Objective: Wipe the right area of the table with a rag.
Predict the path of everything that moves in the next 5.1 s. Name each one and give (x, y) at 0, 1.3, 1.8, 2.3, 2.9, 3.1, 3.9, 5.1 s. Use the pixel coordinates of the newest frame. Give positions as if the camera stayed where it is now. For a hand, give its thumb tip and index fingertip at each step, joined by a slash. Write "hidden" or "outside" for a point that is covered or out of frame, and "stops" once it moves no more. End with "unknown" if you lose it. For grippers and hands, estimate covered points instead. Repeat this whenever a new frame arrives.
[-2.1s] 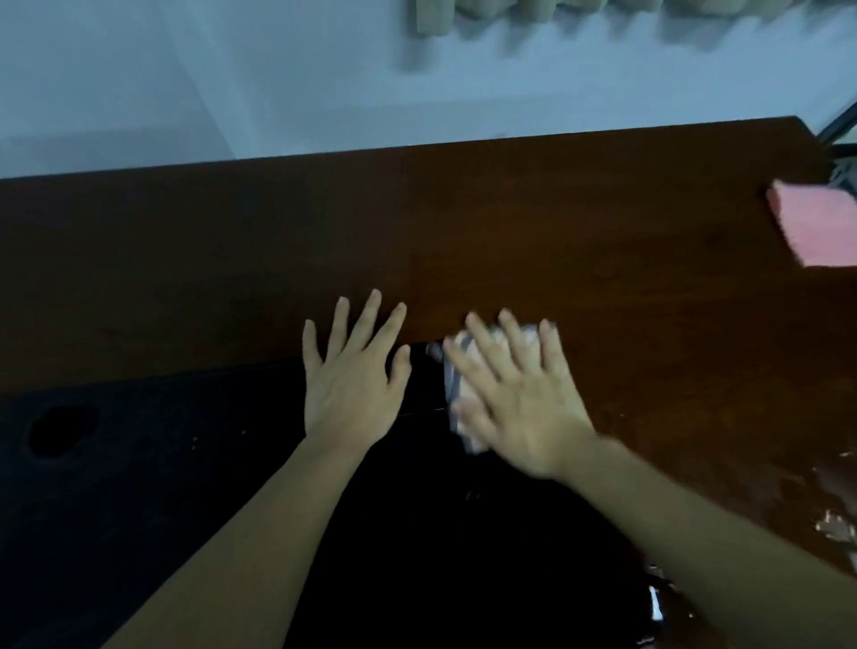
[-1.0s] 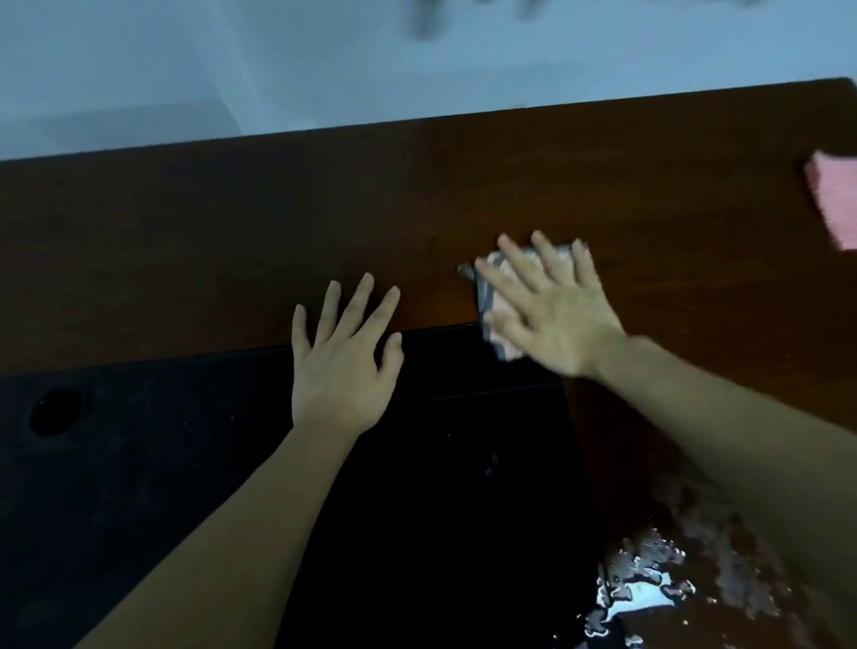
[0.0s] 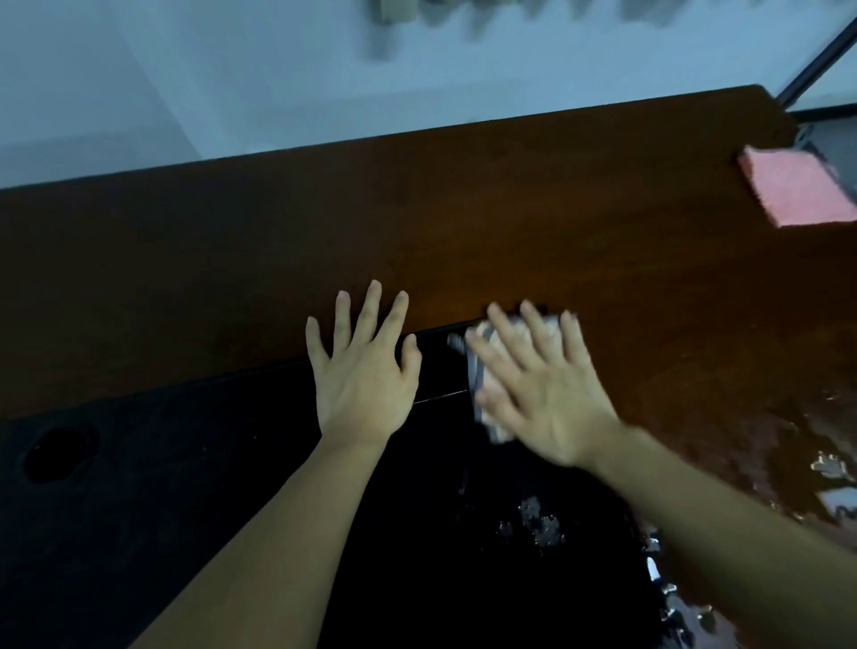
beige rag with gray trim: (526, 376) (573, 304) (570, 243) (592, 342) (602, 383) (583, 272) (605, 248) (689, 366)
left hand: (407, 332)/(398, 287) (484, 316)/(466, 277) (483, 318)/(466, 277) (481, 316)/(465, 276) (487, 318)/(467, 278) (485, 316)/(466, 275) (485, 318)/(465, 275) (554, 294)/(535, 256)
right hand: (482, 383)/(476, 326) (534, 313)/(518, 264) (533, 253)/(514, 214) (557, 362)/(522, 316) (577, 421)/(538, 371) (552, 283)/(529, 237) (570, 251)/(555, 210) (679, 410)/(622, 369)

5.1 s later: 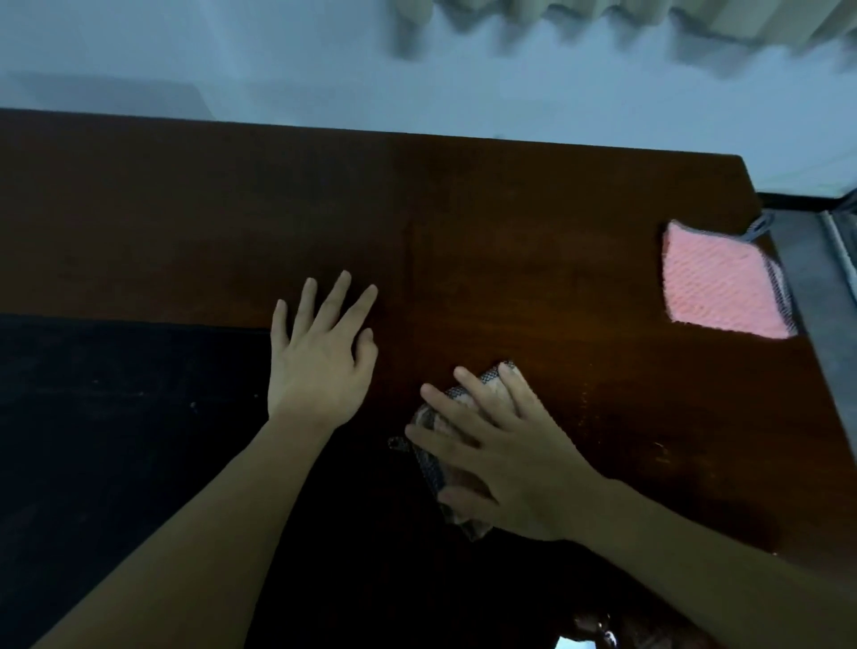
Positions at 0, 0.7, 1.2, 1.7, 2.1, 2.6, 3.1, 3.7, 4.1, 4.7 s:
beige rag with gray trim: (482, 447) (486, 415) (527, 283) (508, 425) (547, 324) (600, 344) (596, 456) (597, 386) (616, 363) (615, 389)
left hand: (367, 327)/(369, 281) (366, 326)/(368, 280) (367, 327)/(369, 279) (367, 330)/(369, 280) (372, 330)/(370, 279) (491, 341)/(475, 287) (488, 339)/(473, 287) (489, 339)/(474, 284) (489, 338)/(474, 284) (506, 302)/(502, 254)
right hand: (442, 492)/(413, 427) (436, 432)/(428, 371) (478, 276)/(487, 233) (456, 434)/(457, 371) (501, 320)/(507, 269) (555, 342)/(552, 286) (554, 485)/(531, 418) (554, 391)/(542, 334) (565, 359)/(564, 302) (564, 384)/(560, 327)

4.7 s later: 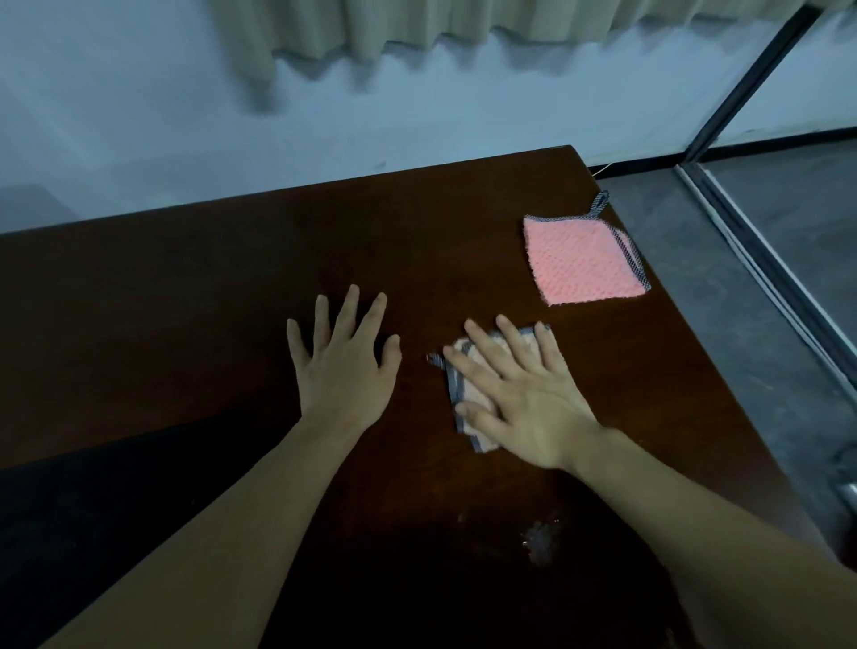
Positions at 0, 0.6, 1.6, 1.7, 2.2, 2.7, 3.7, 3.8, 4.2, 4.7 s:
beige rag with gray trim: (512, 385) (527, 393) (527, 393) (527, 393) (536, 288) (557, 352) (617, 328) (643, 378) (626, 285) (662, 384)
left hand: (393, 332)/(378, 287) (422, 303)/(404, 264) (423, 305)/(406, 264) (422, 305)/(405, 264) (423, 305)/(407, 264) (424, 305)/(405, 264) (452, 318)/(433, 279) (476, 330)/(456, 291) (489, 347)/(471, 306) (488, 348)/(470, 306)
right hand: (462, 396)/(448, 342) (518, 333)/(510, 275) (501, 335)/(485, 289) (492, 395)/(479, 352) (486, 290)/(484, 245) (509, 356)/(499, 303) (564, 340)/(548, 286) (586, 401)/(563, 343) (576, 295)/(562, 251) (608, 403)/(582, 346)

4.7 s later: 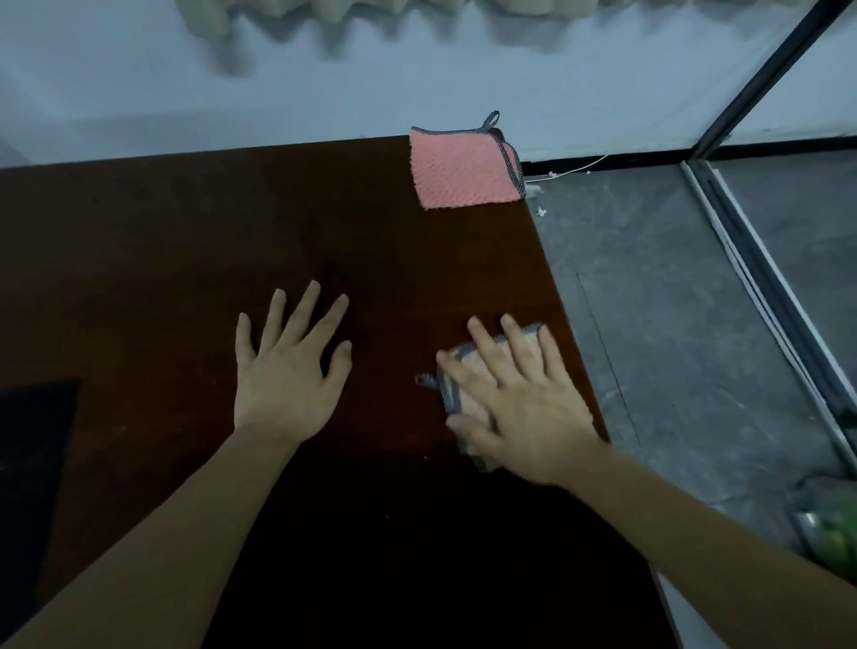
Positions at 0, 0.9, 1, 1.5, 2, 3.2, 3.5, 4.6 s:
beige rag with gray trim: (510, 395) (511, 347) (509, 339) (490, 414) (464, 503) (428, 449) (422, 472) (358, 466)
left hand: (344, 338)/(339, 292) (344, 338)/(339, 292) (345, 340)/(338, 291) (339, 380)/(344, 324) (332, 391)/(339, 333) (282, 419)/(281, 361) (283, 418)/(280, 361) (208, 433)/(209, 371)
right hand: (451, 409)/(442, 345) (451, 347)/(456, 291) (448, 338)/(457, 284) (433, 407)/(448, 341) (392, 509)/(408, 432) (367, 457)/(370, 383) (366, 489)/(355, 413) (294, 465)/(309, 387)

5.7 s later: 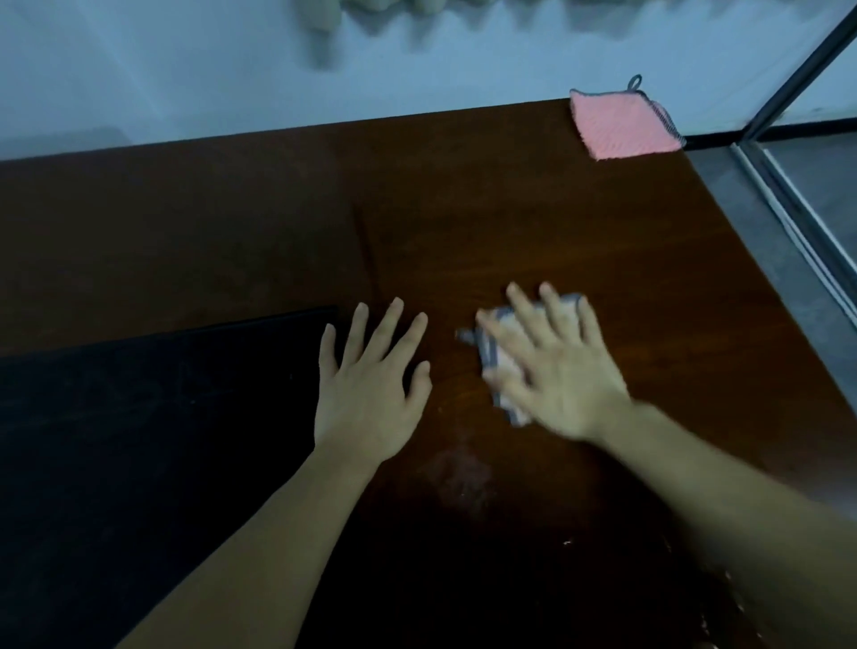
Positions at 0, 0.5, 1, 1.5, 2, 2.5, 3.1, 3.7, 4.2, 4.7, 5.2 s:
beige rag with gray trim: (542, 357) (528, 427) (539, 288) (552, 353) (545, 401) (502, 306) (464, 281) (433, 334) (343, 453) (371, 294) (271, 463)
left hand: (424, 358)/(420, 307) (425, 360)/(422, 310) (428, 356)/(423, 306) (429, 357)/(421, 308) (424, 355)/(409, 304) (374, 350)/(366, 298) (309, 356)/(309, 305) (278, 349)/(290, 305) (209, 363)/(220, 315) (213, 365)/(224, 315) (157, 366)/(168, 316)
right hand: (491, 359)/(486, 299) (468, 444)/(464, 378) (481, 285)/(486, 240) (501, 366)/(485, 305) (485, 429)/(463, 365) (445, 314)/(445, 261) (408, 282)/(414, 235) (376, 333)/(389, 276) (278, 478)/(285, 409) (310, 294)/(329, 244) (216, 475)/(230, 393)

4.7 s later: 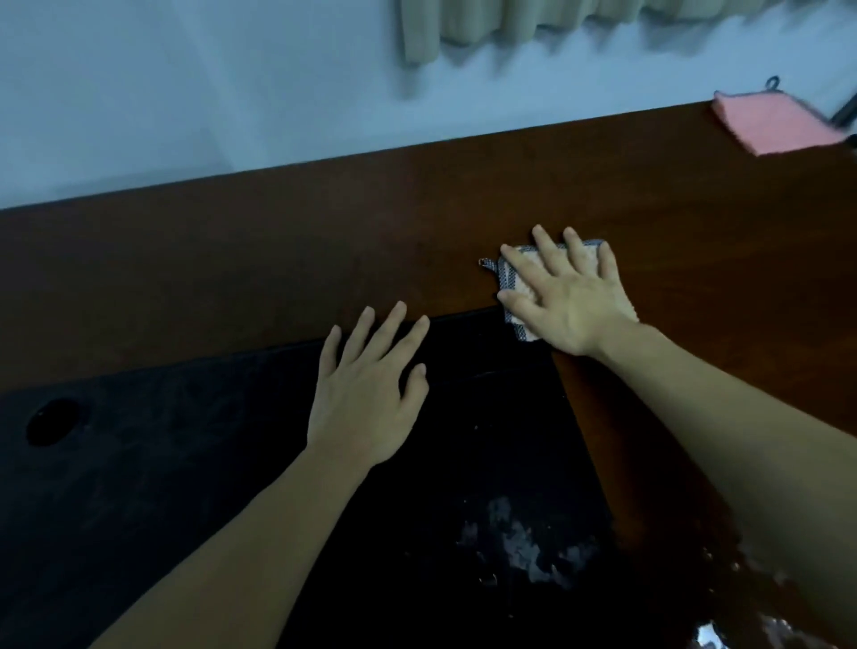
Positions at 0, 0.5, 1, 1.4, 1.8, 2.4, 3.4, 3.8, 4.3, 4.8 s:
beige rag with gray trim: (562, 289) (516, 453) (480, 410) (479, 407) (421, 483) (418, 369) (273, 555) (331, 356) (219, 577) (202, 455)
left hand: (420, 361)/(423, 312) (383, 358)/(379, 312) (276, 426)/(283, 374) (275, 422)/(281, 370) (276, 425)/(281, 371) (271, 426)/(277, 372) (135, 440)/(142, 388) (132, 443)/(138, 389) (117, 442)/(116, 389) (36, 476)/(42, 418)
right hand: (503, 291)/(508, 244) (467, 465)/(456, 385) (420, 420)/(421, 357) (420, 416)/(420, 354) (365, 502)/(355, 425) (357, 379)/(364, 321) (225, 590)/(200, 511) (275, 372)/(280, 318) (168, 621)/(154, 529) (140, 488)/(137, 422)

